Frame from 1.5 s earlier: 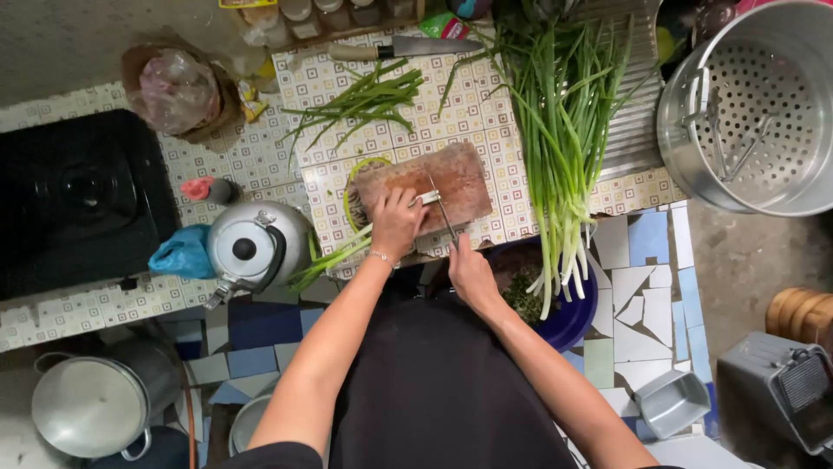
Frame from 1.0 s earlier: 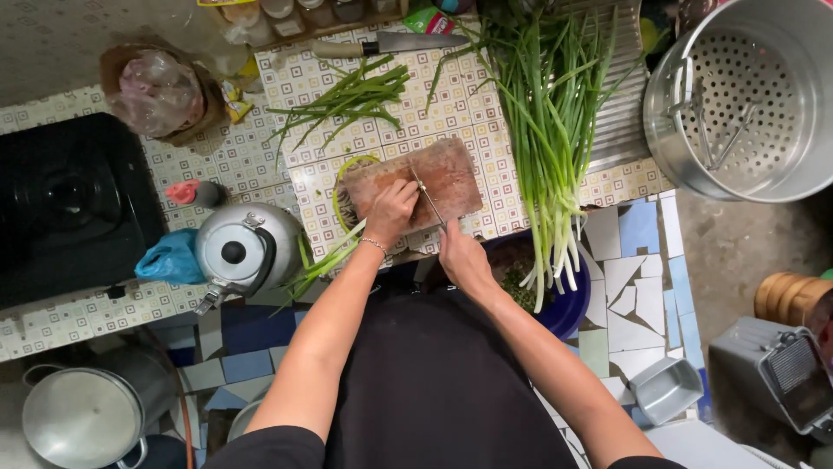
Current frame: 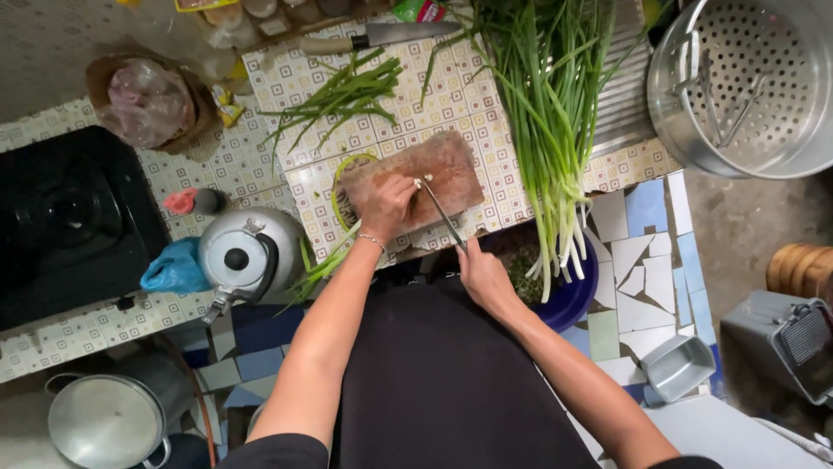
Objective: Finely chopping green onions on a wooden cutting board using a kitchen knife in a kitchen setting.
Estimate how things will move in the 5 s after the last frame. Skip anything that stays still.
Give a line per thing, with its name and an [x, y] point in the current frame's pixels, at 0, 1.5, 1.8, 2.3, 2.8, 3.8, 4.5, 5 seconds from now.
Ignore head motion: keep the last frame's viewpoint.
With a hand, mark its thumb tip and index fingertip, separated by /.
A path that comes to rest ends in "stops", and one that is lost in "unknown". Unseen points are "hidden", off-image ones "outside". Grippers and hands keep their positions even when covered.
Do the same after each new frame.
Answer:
right hand: [456, 251]/[466, 251] [448, 251]/[458, 249] [457, 262]/[467, 262] [455, 260]/[464, 259] [449, 256]/[458, 257] [442, 253]/[452, 252] [440, 242]/[452, 241] [446, 250]/[456, 249]

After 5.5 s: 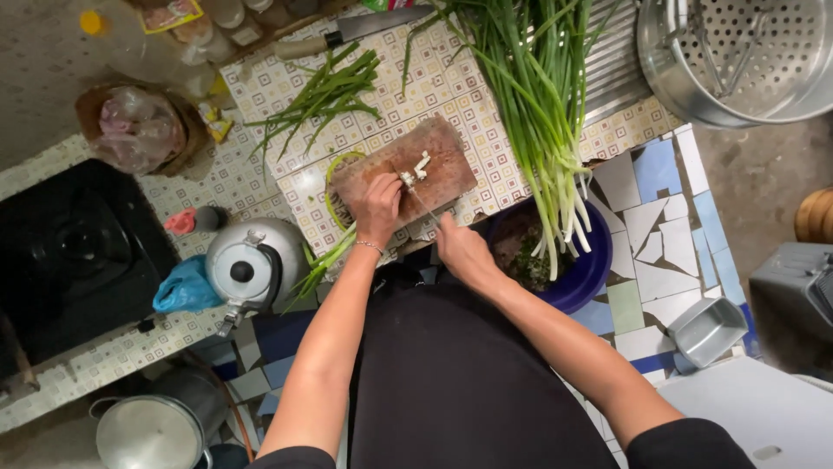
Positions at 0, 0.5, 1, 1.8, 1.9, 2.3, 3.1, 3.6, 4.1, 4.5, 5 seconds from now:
kitchen knife with narrow dark blade: [424, 207] [423, 210] [427, 206] [428, 203] [430, 205] [428, 204] [421, 200] [420, 201] [440, 222] [428, 214] [428, 208]
small bunch of green onions: [341, 246] [336, 250] [325, 257] [338, 243] [338, 245] stops
right hand: [434, 232]/[445, 224] [432, 232]/[444, 226] [437, 237]/[449, 237] [437, 233]/[449, 231] [439, 233]/[451, 231] [440, 236]/[452, 235] [434, 231]/[444, 222] [431, 228]/[443, 221] [455, 255]/[466, 249] [442, 243]/[453, 232] [434, 234]/[446, 223]

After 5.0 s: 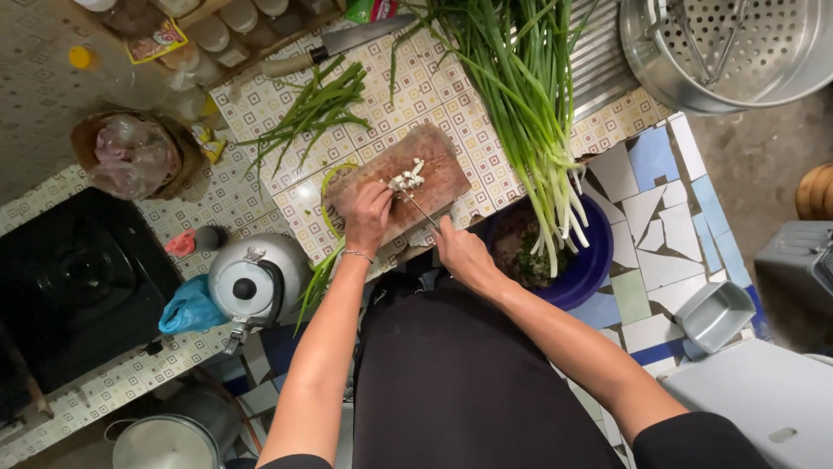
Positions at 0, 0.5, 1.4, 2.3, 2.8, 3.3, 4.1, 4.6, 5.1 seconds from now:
kitchen knife with narrow dark blade: [424, 214] [428, 222] [432, 205] [415, 205] [429, 219] [432, 224] [421, 225] [408, 214] [405, 215]
right hand: [432, 239]/[443, 228] [445, 254]/[455, 250] [440, 231]/[453, 232] [427, 233]/[439, 231] [443, 250]/[456, 251] [453, 258]/[465, 253] [436, 252]/[446, 243] [424, 245]/[437, 241] [418, 241]/[429, 232]

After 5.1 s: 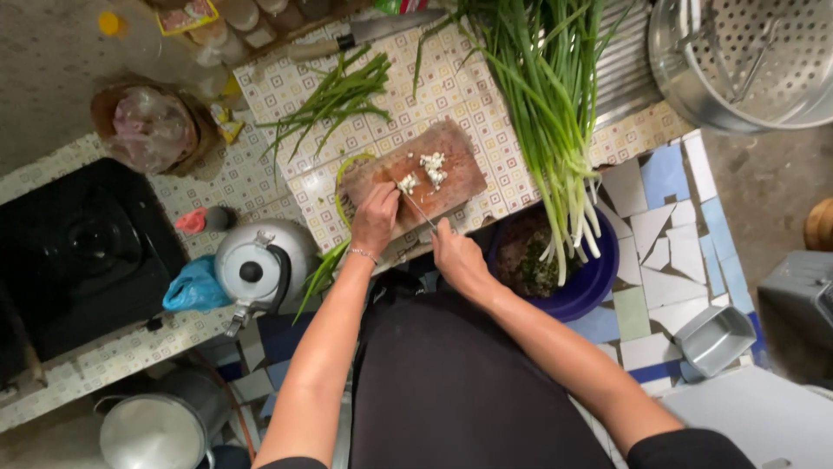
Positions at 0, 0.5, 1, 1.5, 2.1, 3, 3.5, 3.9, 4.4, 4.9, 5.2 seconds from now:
kitchen knife with narrow dark blade: [419, 210] [439, 198] [427, 197] [438, 197] [447, 215] [434, 204] [446, 217] [445, 221] [445, 222] [432, 212] [425, 207]
small bunch of green onions: [336, 254] [333, 260] [343, 249] [345, 242] [345, 241] [346, 239] [340, 241] stops
left hand: [397, 198]/[399, 192] [398, 205]/[395, 201] [411, 193]/[410, 189] [410, 186]/[411, 181] [413, 184]/[412, 181] [409, 191]/[411, 184] [408, 189]/[408, 186] [407, 191]/[407, 187] [407, 190]/[407, 188] [402, 191]/[401, 188] [400, 194]/[400, 187]
right hand: [430, 237]/[441, 228] [447, 229]/[460, 224] [436, 229]/[448, 226] [444, 228]/[458, 233] [462, 250]/[473, 253] [446, 232]/[457, 226] [459, 252]/[470, 251] [464, 257]/[473, 250] [458, 254]/[469, 252] [443, 241]/[454, 241] [435, 233]/[446, 226]

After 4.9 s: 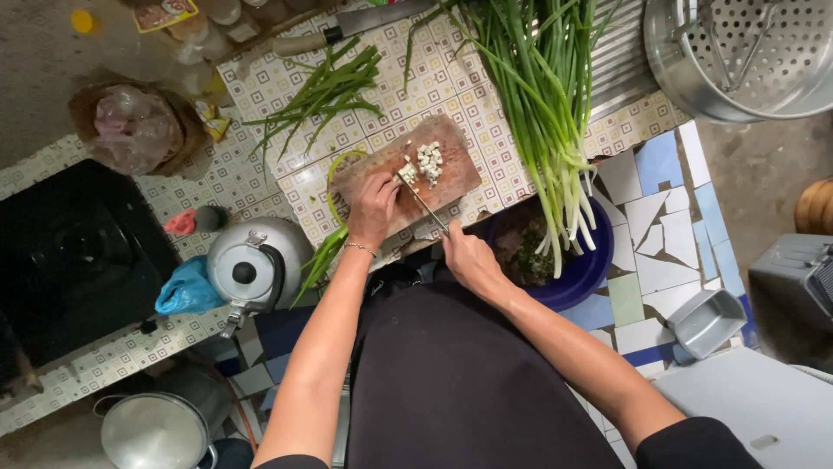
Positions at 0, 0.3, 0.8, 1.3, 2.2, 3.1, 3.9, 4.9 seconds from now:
kitchen knife with narrow dark blade: [428, 211] [421, 206] [438, 219] [429, 218] [445, 202] [442, 211] [420, 197] [433, 212]
right hand: [440, 240]/[451, 240] [432, 232]/[443, 224] [452, 251]/[464, 249] [446, 252]/[456, 244] [457, 235]/[467, 237] [456, 243]/[468, 244] [434, 226]/[445, 219] [445, 243]/[455, 238]

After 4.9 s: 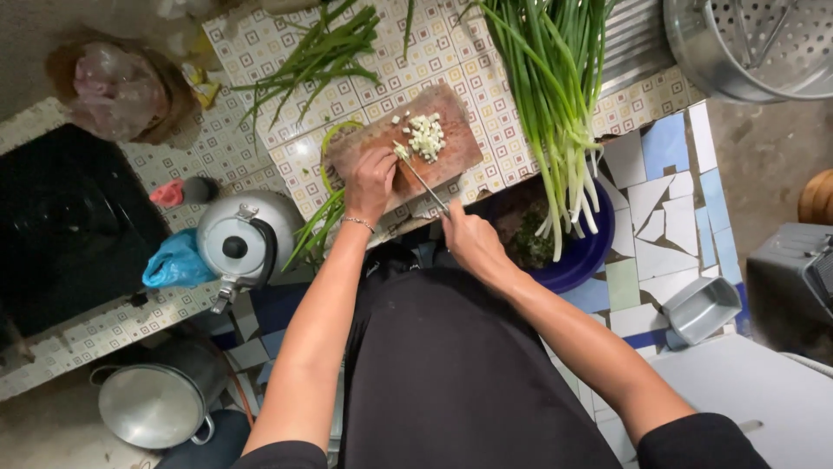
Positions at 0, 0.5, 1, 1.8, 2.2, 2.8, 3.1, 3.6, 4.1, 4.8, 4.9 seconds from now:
kitchen knife with narrow dark blade: [428, 189] [431, 188] [435, 200] [419, 195] [416, 190] [431, 181] [414, 173] [417, 184] [427, 196] [426, 203] [416, 196]
left hand: [396, 165]/[397, 161] [394, 170]/[397, 163] [385, 175]/[390, 166] [384, 178]/[386, 173] [382, 174]/[385, 170] [396, 166]/[396, 159] [398, 169]/[400, 161] [393, 167]/[394, 161] [394, 165]/[393, 162] [388, 168]/[388, 167] [384, 173]/[386, 168]
right hand: [440, 222]/[451, 216] [444, 223]/[456, 220] [450, 233]/[463, 232] [435, 227]/[446, 225] [435, 226]/[444, 213] [447, 211]/[458, 206] [434, 204]/[441, 189] [426, 214]/[439, 213] [440, 228]/[452, 230] [439, 238]/[451, 236] [427, 229]/[439, 225]

